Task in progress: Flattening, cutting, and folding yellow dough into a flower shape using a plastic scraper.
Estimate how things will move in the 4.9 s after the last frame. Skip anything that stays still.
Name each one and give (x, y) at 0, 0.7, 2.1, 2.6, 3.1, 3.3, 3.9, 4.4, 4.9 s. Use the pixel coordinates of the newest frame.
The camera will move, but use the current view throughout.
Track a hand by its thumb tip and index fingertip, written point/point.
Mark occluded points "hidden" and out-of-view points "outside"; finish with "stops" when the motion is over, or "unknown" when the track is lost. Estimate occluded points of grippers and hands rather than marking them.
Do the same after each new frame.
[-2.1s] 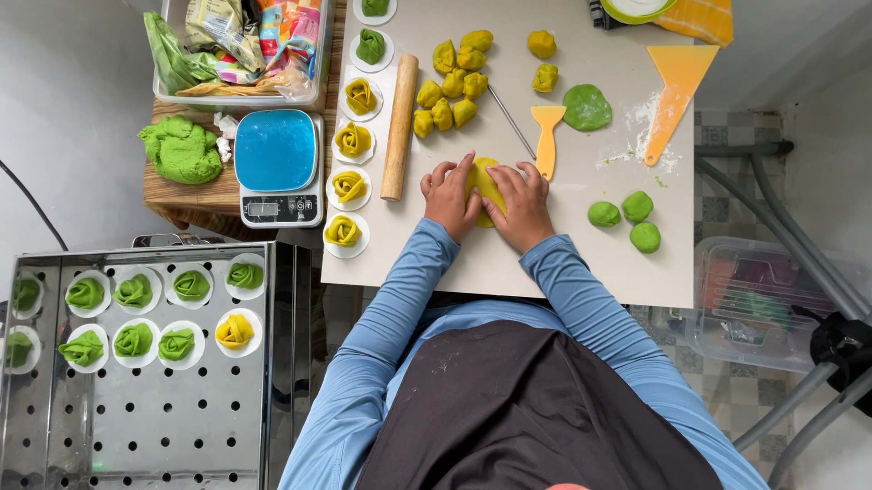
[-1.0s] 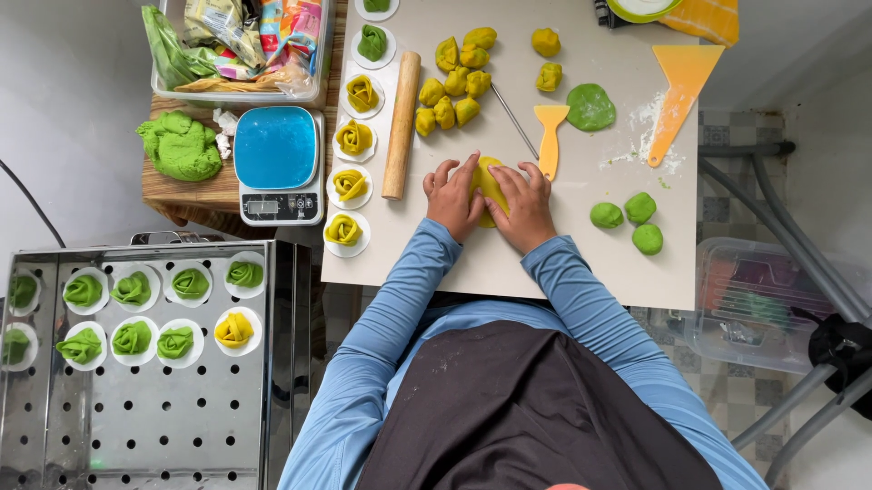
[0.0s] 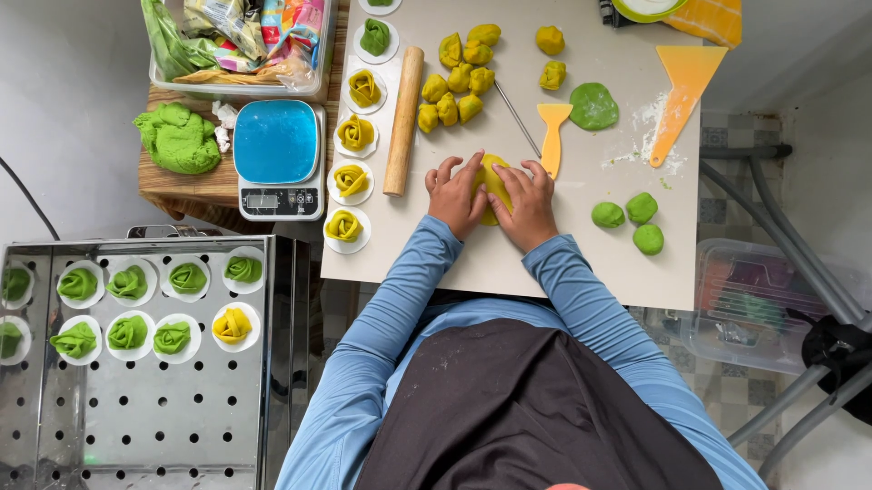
right hand: (491, 194)/(493, 167) (493, 192)/(495, 165) (497, 188)/(505, 160) (500, 186)/(510, 164) (504, 183)/(512, 167) (507, 182)/(514, 168) (509, 180)/(514, 171) (509, 181)/(510, 178) (508, 181)/(513, 171)

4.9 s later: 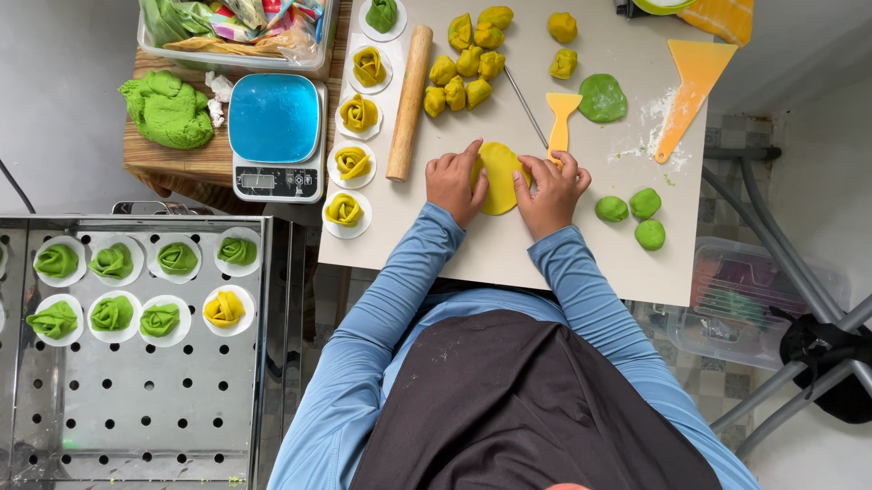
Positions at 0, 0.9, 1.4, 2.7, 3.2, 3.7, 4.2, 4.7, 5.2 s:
left hand: (483, 171)/(481, 141) (481, 170)/(478, 141) (478, 169)/(474, 141) (474, 181)/(468, 154) (473, 183)/(467, 158) (470, 183)/(465, 160) (470, 185)/(467, 165) (471, 190)/(469, 172) (471, 194)/(473, 178)

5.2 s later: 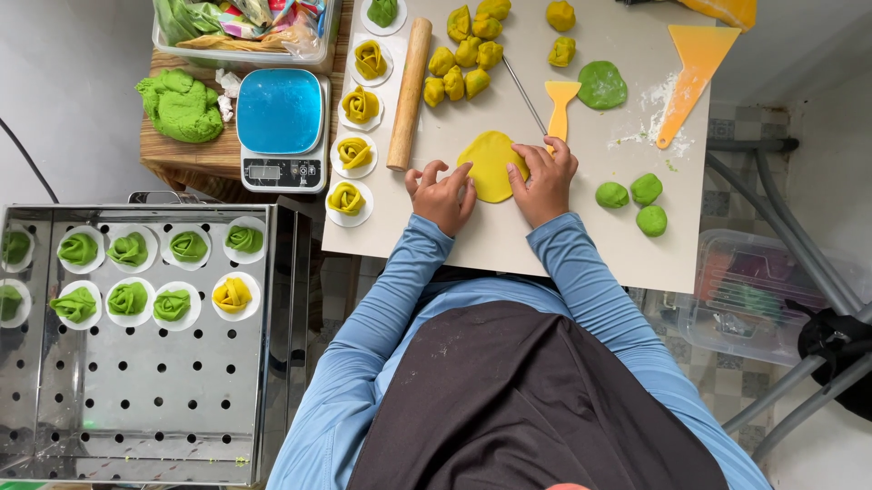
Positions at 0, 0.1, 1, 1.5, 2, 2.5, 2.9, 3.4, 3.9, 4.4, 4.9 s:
left hand: (469, 182)/(471, 166) (469, 184)/(472, 168) (482, 194)/(483, 184) (489, 203)/(492, 191) (493, 209)/(499, 197) (497, 215)/(510, 201) (498, 216)/(514, 199) (500, 217)/(520, 195) (503, 215)/(522, 189) (512, 210)/(527, 182) (524, 203)/(525, 166)
right hand: (510, 162)/(514, 148) (511, 162)/(515, 148) (511, 162)/(515, 148) (511, 163)/(515, 148) (511, 162)/(515, 148) (510, 163)/(514, 149) (513, 160)/(514, 147) (533, 152)/(525, 142) stops

